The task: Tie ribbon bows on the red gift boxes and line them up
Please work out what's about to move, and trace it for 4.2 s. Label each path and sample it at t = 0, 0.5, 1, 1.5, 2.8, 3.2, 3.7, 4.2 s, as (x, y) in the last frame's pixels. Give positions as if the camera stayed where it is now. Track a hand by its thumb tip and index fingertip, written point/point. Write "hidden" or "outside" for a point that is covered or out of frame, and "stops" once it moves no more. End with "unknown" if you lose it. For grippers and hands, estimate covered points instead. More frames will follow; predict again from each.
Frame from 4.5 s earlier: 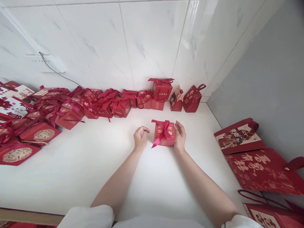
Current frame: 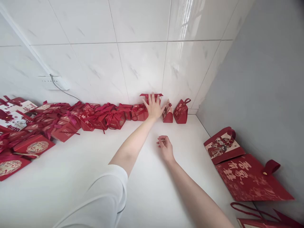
red gift box with round gold emblem, bow and cord handle: (152, 99) (143, 107) (142, 142) (141, 153) (142, 155) (143, 156) (142, 156) (147, 165)
left hand: (165, 106)/(160, 96) (147, 114)/(132, 99) (128, 144)/(125, 134) (133, 145)/(139, 146) (143, 153)/(141, 151) (143, 154)/(142, 151) (143, 153)/(141, 153) (147, 164)/(146, 162)
right hand: (160, 139)/(159, 138) (160, 138)/(160, 137) (165, 140)/(161, 136) (154, 156)/(155, 148) (144, 174)/(143, 181) (154, 150)/(155, 152) (153, 160)/(156, 167) (161, 173)/(164, 182)

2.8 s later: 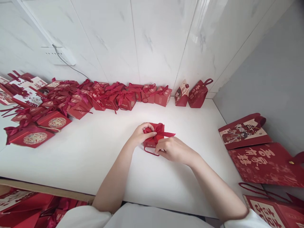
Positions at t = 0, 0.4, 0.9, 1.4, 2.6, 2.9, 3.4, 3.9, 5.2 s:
red gift box with round gold emblem, bow and cord handle: (154, 135) (154, 136) (154, 136) (159, 144) stops
left hand: (157, 133)/(154, 131) (157, 133)/(155, 131) (157, 133)/(154, 133) (162, 143)/(159, 141) (162, 142)/(158, 140) (157, 137)/(158, 133) (153, 138)/(155, 135) (152, 138)/(154, 137) (158, 135)/(150, 139)
right hand: (159, 151)/(158, 157) (169, 131)/(169, 133) (169, 140)/(171, 146) (177, 152)/(179, 159) (154, 164)/(159, 168) (165, 137)/(160, 137) (167, 126)/(165, 133) (164, 132)/(165, 141) (168, 136)/(169, 141)

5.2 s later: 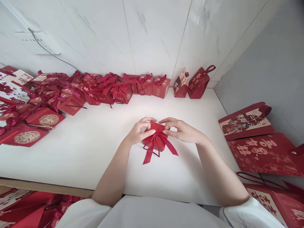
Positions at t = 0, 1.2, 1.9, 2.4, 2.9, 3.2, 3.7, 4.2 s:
left hand: (155, 130)/(147, 134) (156, 132)/(147, 134) (158, 134)/(150, 137) (158, 140)/(148, 137) (158, 140)/(148, 138) (157, 139)/(149, 139) (156, 135)/(148, 139) (159, 135)/(152, 137)
right hand: (165, 131)/(166, 135) (157, 141)/(153, 144) (156, 149)/(155, 154) (163, 121)/(161, 127) (162, 127)/(158, 137) (162, 133)/(161, 139) (166, 133)/(168, 139) (164, 130)/(170, 137)

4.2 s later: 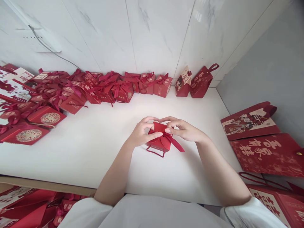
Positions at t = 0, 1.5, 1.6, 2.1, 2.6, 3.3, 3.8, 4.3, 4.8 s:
red gift box with round gold emblem, bow and cord handle: (159, 137) (160, 137) (160, 137) (160, 136) (160, 136) (156, 137) (154, 132) (155, 133) (154, 136)
left hand: (161, 134)/(154, 136) (162, 136)/(160, 136) (162, 136)/(160, 136) (154, 128)/(154, 130) (156, 132)/(153, 132) (155, 127)/(150, 134) (151, 123)/(146, 130) (151, 125)/(146, 131) (151, 125)/(147, 133)
right hand: (167, 130)/(173, 137) (167, 128)/(169, 137) (167, 128)/(170, 136) (171, 123)/(166, 131) (169, 129)/(172, 132) (167, 130)/(169, 137) (167, 126)/(167, 134) (168, 126)/(169, 133) (155, 143)/(152, 138)

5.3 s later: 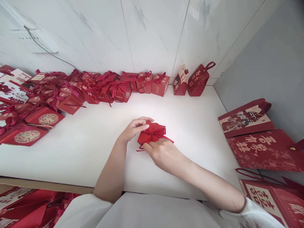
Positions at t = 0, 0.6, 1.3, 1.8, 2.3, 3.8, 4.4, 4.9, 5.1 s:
red gift box with round gold emblem, bow and cord handle: (152, 135) (153, 134) (154, 133) (155, 130) (157, 122) (160, 115) (159, 114) (163, 112) (158, 113)
left hand: (150, 126)/(142, 131) (156, 132)/(144, 131) (157, 129)/(148, 130) (148, 145)/(152, 119) (152, 136)/(150, 115) (152, 117)/(155, 110) (149, 113)/(150, 106) (154, 117)/(151, 105) (151, 116)/(155, 109)
right hand: (157, 147)/(153, 153) (158, 151)/(154, 156) (168, 135)/(174, 143) (171, 144)/(165, 116) (165, 134)/(160, 113) (173, 115)/(162, 110) (166, 117)/(165, 109) (176, 114)/(166, 108) (171, 114)/(163, 110)

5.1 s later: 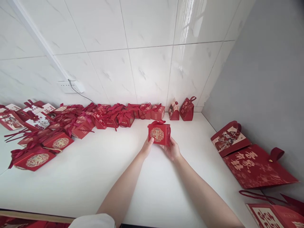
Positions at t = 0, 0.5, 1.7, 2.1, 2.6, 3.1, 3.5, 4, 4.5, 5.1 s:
left hand: (153, 137)/(157, 131) (153, 135)/(151, 128) (152, 133)/(151, 129) (151, 133)/(151, 129) (151, 134)/(151, 130) (152, 134)/(150, 129) (152, 134)/(151, 129) (151, 133)/(150, 128) (151, 132)/(151, 128) (160, 141)/(150, 128)
right hand: (170, 135)/(163, 132) (167, 137)/(168, 129) (169, 135)/(170, 130) (169, 134)/(169, 129) (169, 134)/(168, 130) (170, 134)/(168, 129) (170, 134)/(168, 130) (166, 136)/(169, 129) (167, 135)/(170, 129) (163, 136)/(168, 127)

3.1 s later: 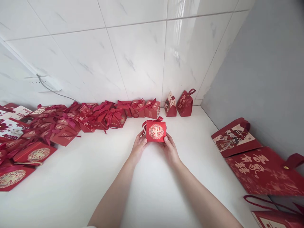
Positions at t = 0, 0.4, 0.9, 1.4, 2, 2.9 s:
left hand: (146, 138)/(144, 131) (146, 138)/(145, 130) (144, 136)/(144, 129) (144, 136)/(145, 130) (155, 147)/(143, 131) (147, 139)/(149, 131)
right hand: (166, 137)/(164, 131) (167, 137)/(164, 131) (162, 140)/(165, 130) (163, 139)/(166, 130) (158, 142)/(164, 129) (169, 138)/(160, 133)

